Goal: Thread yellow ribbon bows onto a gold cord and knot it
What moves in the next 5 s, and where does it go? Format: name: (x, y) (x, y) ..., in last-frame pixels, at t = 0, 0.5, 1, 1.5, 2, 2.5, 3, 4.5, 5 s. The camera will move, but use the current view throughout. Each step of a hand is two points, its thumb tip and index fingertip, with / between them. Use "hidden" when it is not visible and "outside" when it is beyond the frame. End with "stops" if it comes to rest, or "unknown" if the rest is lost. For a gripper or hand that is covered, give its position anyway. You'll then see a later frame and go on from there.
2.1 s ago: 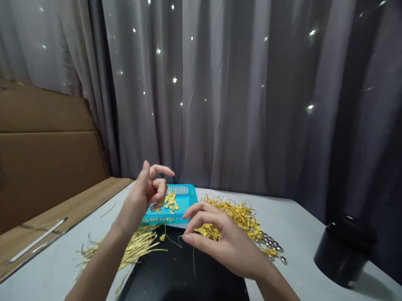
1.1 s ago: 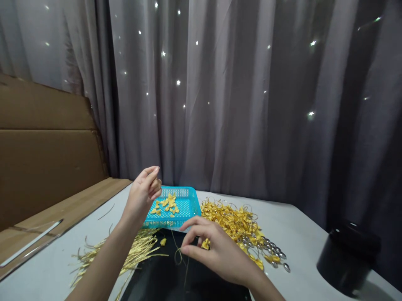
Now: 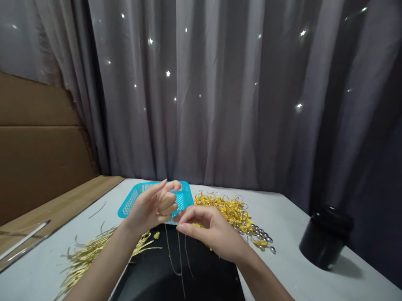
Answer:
gold cord: (178, 255) (184, 233) (204, 249) (206, 266) (205, 258) (195, 254) (196, 252) (177, 235) (172, 230)
left hand: (169, 179)/(177, 191) (172, 187)/(172, 198) (195, 200)/(201, 197) (205, 222)/(205, 227) (206, 223)/(201, 238) (206, 224)/(199, 239) (205, 219)/(200, 234) (180, 194)/(175, 205) (179, 197)/(171, 207)
right hand: (176, 226)/(178, 231) (202, 212)/(205, 216) (207, 217)/(209, 221) (204, 229)/(205, 234) (204, 233)/(205, 237) (206, 235)/(206, 242) (205, 231)/(205, 238) (216, 210)/(218, 217) (224, 207)/(227, 212)

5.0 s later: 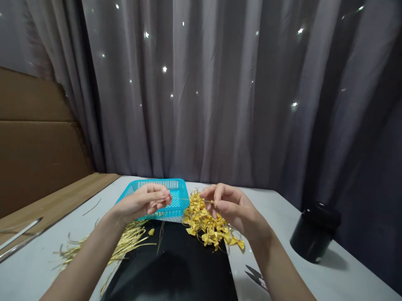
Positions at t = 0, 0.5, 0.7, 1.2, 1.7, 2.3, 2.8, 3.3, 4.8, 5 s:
gold cord: (163, 226) (171, 231) (176, 235) (184, 238) (184, 241) (184, 245) (192, 242) (181, 245) (188, 244) (190, 246)
left hand: (172, 194)/(164, 203) (180, 202)/(174, 212) (183, 206)/(179, 216) (194, 215)/(188, 227) (194, 218)/(188, 229) (183, 198)/(181, 209) (186, 188)/(187, 196) (189, 193)/(189, 206) (196, 200)/(186, 211) (195, 200)/(187, 209)
right hand: (215, 202)/(218, 208) (227, 187)/(214, 185) (222, 183)/(218, 175) (233, 176)/(234, 167) (232, 174)/(241, 171) (233, 176)/(244, 175) (191, 197)/(202, 192) (186, 206)/(198, 201) (196, 194)/(210, 200) (196, 195)/(208, 201)

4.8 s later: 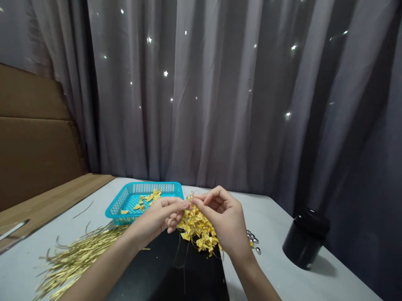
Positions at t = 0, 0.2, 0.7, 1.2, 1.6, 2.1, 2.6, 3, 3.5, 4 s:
left hand: (193, 204)/(182, 215) (192, 205)/(183, 214) (186, 193)/(185, 200) (187, 193)/(189, 196) (186, 194)/(187, 193) (187, 195)/(187, 193) (186, 194)/(187, 193) (186, 194)/(188, 192) (195, 202)/(193, 204) (195, 205)/(193, 209)
right hand: (194, 198)/(207, 205) (193, 199)/(205, 206) (191, 198)/(199, 196) (190, 199)/(197, 197) (187, 201)/(194, 199) (184, 202)/(192, 201) (181, 204)/(190, 203) (182, 203)/(191, 204) (194, 194)/(201, 194) (195, 193)/(202, 192)

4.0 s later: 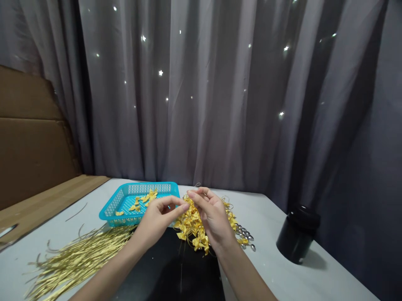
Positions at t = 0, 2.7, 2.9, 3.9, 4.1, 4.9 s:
gold cord: (182, 249) (171, 254) (170, 255) (168, 262) (160, 252) (172, 241)
right hand: (189, 192)/(196, 191) (184, 196)/(192, 194) (183, 197)/(191, 195) (180, 201)/(187, 201) (171, 207)/(179, 207) (168, 214)/(180, 212)

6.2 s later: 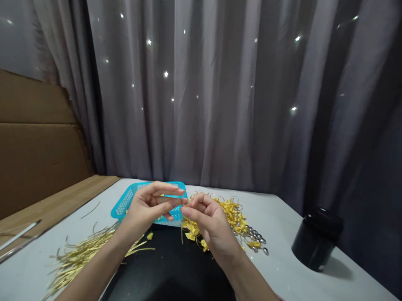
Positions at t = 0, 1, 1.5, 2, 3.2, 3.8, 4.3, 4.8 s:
gold cord: (182, 222) (178, 254) (179, 242) (172, 209) (179, 231) outside outside outside
left hand: (186, 200)/(177, 192) (185, 217)/(180, 198) (186, 209)/(177, 197) (180, 192)/(167, 186) (173, 210)/(171, 205) (164, 276)/(169, 295) outside outside
right hand: (182, 211)/(193, 209) (180, 226)/(189, 216) (178, 227)/(186, 211) (177, 208)/(176, 211) (180, 232)/(185, 240) outside outside outside

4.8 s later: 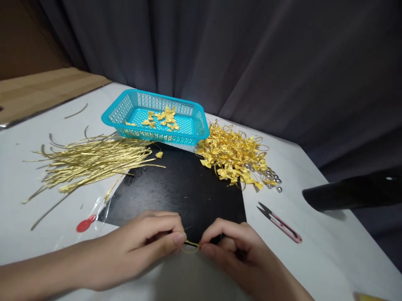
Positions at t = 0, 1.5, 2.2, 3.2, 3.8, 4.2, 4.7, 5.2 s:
gold cord: (191, 247) (191, 236) (186, 234) (188, 227) (193, 220) (194, 237) stops
left hand: (187, 232)/(173, 257) (191, 241)/(186, 220) (186, 230)/(174, 215) (189, 227)/(184, 211) (194, 232)/(190, 244) (196, 235)/(187, 246) (195, 240)/(183, 248) (191, 235)/(183, 246)
right hand: (198, 246)/(203, 256) (196, 232)/(202, 251) (199, 233)/(204, 250) (190, 234)/(191, 244) (191, 230)/(193, 237) (195, 222)/(194, 237) (194, 229)/(198, 238) (197, 232)/(199, 240)

